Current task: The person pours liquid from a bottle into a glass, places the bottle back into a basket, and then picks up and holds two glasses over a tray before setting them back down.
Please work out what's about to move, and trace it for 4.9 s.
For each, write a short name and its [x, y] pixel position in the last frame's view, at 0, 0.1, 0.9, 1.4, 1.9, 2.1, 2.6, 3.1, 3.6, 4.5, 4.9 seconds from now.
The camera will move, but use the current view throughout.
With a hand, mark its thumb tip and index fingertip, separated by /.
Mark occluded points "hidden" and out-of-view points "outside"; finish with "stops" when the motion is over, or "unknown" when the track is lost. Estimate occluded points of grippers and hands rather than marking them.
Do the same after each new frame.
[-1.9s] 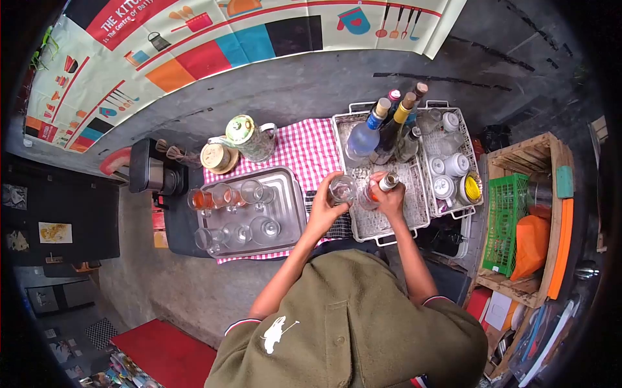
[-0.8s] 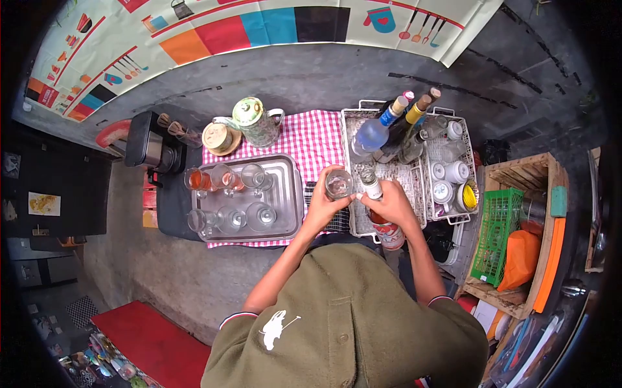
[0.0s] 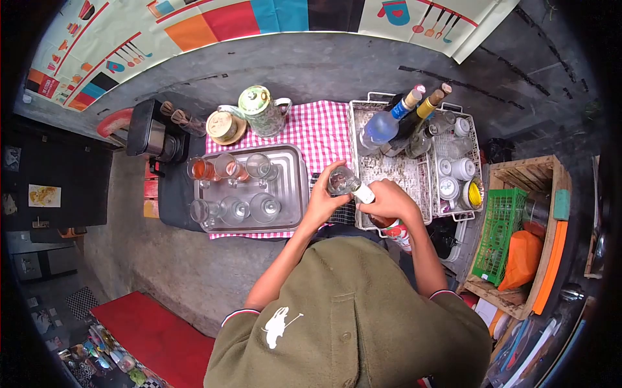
clear drinking glass: [340, 181] [340, 182] [341, 184] [342, 184] [344, 183] [345, 183] [346, 184] [347, 187] [349, 188] stops
left hand: [351, 197]/[344, 161] [349, 198]/[344, 163] [346, 199]/[344, 169] [347, 200]/[346, 170] [349, 198]/[348, 169] [347, 197]/[347, 168] [350, 200]/[350, 171] [351, 202]/[351, 173] unknown
right hand: [360, 209]/[369, 200] [359, 210]/[368, 200] [352, 214]/[368, 206] [352, 214]/[369, 207] [355, 212]/[370, 204] [356, 213]/[370, 203] [357, 214]/[373, 206] [358, 216]/[375, 208] stops

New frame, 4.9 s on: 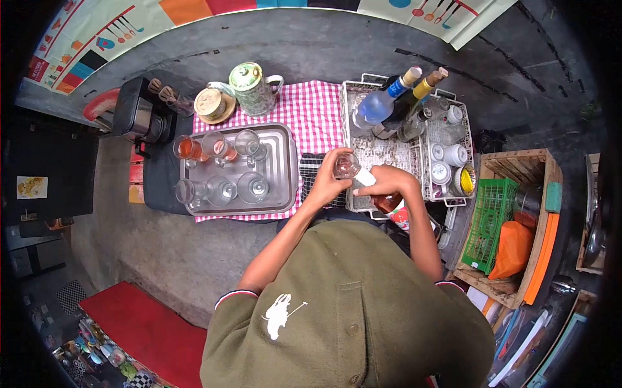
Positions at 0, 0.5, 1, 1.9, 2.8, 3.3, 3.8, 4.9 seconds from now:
clear bottle with red label: [390, 203] [390, 202] [389, 198] [392, 165] [380, 158] stops
clear drinking glass: [346, 167] [346, 165] [347, 162] [343, 151] [340, 150] [340, 154] [317, 154] [203, 173]
left hand: [349, 182]/[351, 152] [349, 182]/[351, 151] [354, 179]/[352, 147] [357, 168]/[348, 135] [354, 166]/[345, 134] [355, 170]/[346, 139] [337, 170]/[321, 133] [207, 189]/[204, 152]
right hand: [356, 195]/[372, 191] [356, 195]/[371, 189] [360, 186]/[374, 182] [390, 141]/[395, 147] [378, 143]/[391, 138] [398, 148]/[426, 133] [357, 150]/[363, 135] [205, 189]/[207, 156]

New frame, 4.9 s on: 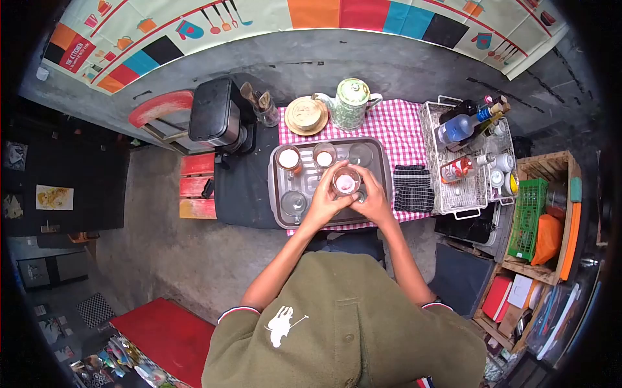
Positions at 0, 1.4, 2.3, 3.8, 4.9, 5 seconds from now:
clear drinking glass: [346, 182] [365, 151] [369, 149] [378, 152] [316, 170] [313, 171]
glass mug of amber drink: [325, 156] [325, 156] [324, 156] [326, 156] [298, 171] [295, 171]
left hand: [356, 198]/[346, 162] [338, 165]/[317, 140] [338, 163]/[313, 145] [343, 164]/[320, 143] [318, 187]/[292, 150] [314, 188]/[289, 152]
right hand: [345, 198]/[351, 166] [355, 169]/[368, 138] [360, 167]/[372, 135] [368, 169]/[383, 137] [302, 191]/[319, 150] [299, 192]/[317, 152]

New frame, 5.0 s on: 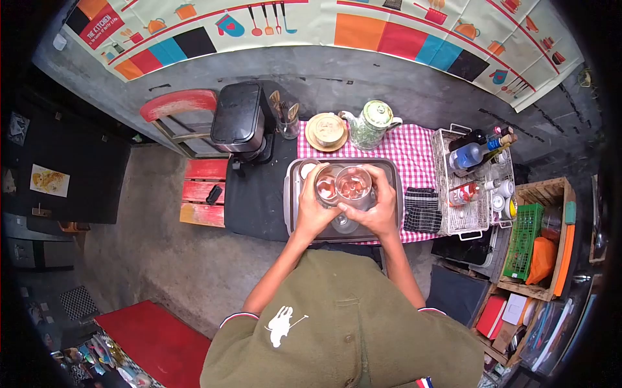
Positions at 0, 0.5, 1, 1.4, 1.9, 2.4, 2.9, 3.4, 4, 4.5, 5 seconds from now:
clear drinking glass: [355, 186] [340, 192] [340, 192] [337, 191] [335, 192] stops
left hand: [349, 203]/[327, 165] [335, 202]/[319, 167] stops
right hand: [339, 205]/[359, 168] [325, 208]/[348, 176] [325, 207]/[346, 176] [322, 206]/[344, 174] [321, 206]/[342, 175] [321, 208]/[341, 174] [323, 209]/[340, 177] [321, 210]/[339, 176] [320, 209]/[338, 174] stops

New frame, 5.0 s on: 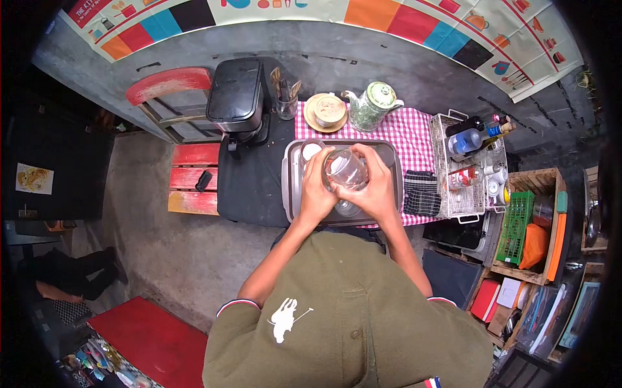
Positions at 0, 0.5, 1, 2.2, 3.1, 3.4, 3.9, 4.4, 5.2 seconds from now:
clear drinking glass: [348, 170] [348, 169] [348, 170] [350, 170] [352, 171] [354, 171] [354, 171] [357, 169] [361, 164]
glass mug of amber drink: [336, 170] [336, 170] [336, 171] [339, 172] [340, 172] [341, 173] [342, 173] [345, 172] [349, 168]
left hand: [342, 181]/[330, 148] [344, 179]/[330, 149] [342, 178]/[332, 150] [348, 184]/[335, 152] [349, 184]/[336, 151] [352, 185]/[339, 152] [349, 183]/[338, 151] [355, 185]/[344, 152] [359, 182]/[348, 147]
right hand: [336, 186]/[353, 149] [338, 184]/[354, 149] [339, 185]/[353, 150] [340, 186]/[356, 150] [343, 186]/[358, 150] [344, 187]/[360, 151] [344, 187]/[359, 151] [347, 185]/[364, 151] [355, 180]/[369, 147]

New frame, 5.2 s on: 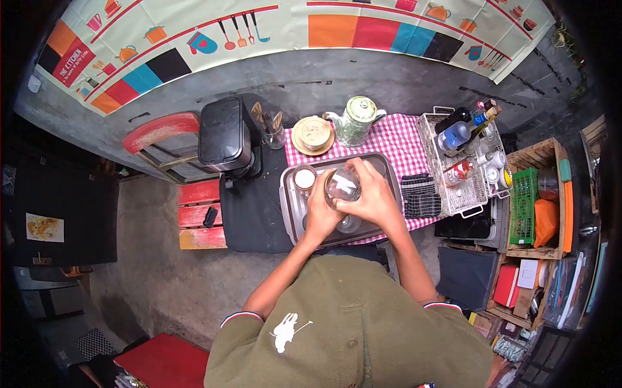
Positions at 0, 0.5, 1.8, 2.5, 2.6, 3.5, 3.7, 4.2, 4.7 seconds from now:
clear drinking glass: [344, 185] [345, 180] [390, 164] [400, 163] [401, 163] [403, 167] [400, 167] [398, 169] [394, 171]
glass mug of amber drink: [336, 190] [337, 185] [350, 169] [344, 166] [343, 167] [342, 174] stops
left hand: [348, 201]/[332, 170] [352, 198]/[330, 165] [365, 183]/[344, 152] [359, 174]/[334, 155] [356, 176]/[332, 156] [350, 184]/[338, 157] stops
right hand: [340, 202]/[350, 168] [342, 197]/[351, 164] [378, 174]/[389, 152] [391, 170]/[399, 153] [392, 169]/[400, 154] [393, 172]/[403, 158] [390, 173]/[401, 159] [387, 175]/[397, 161] [383, 177]/[393, 162]

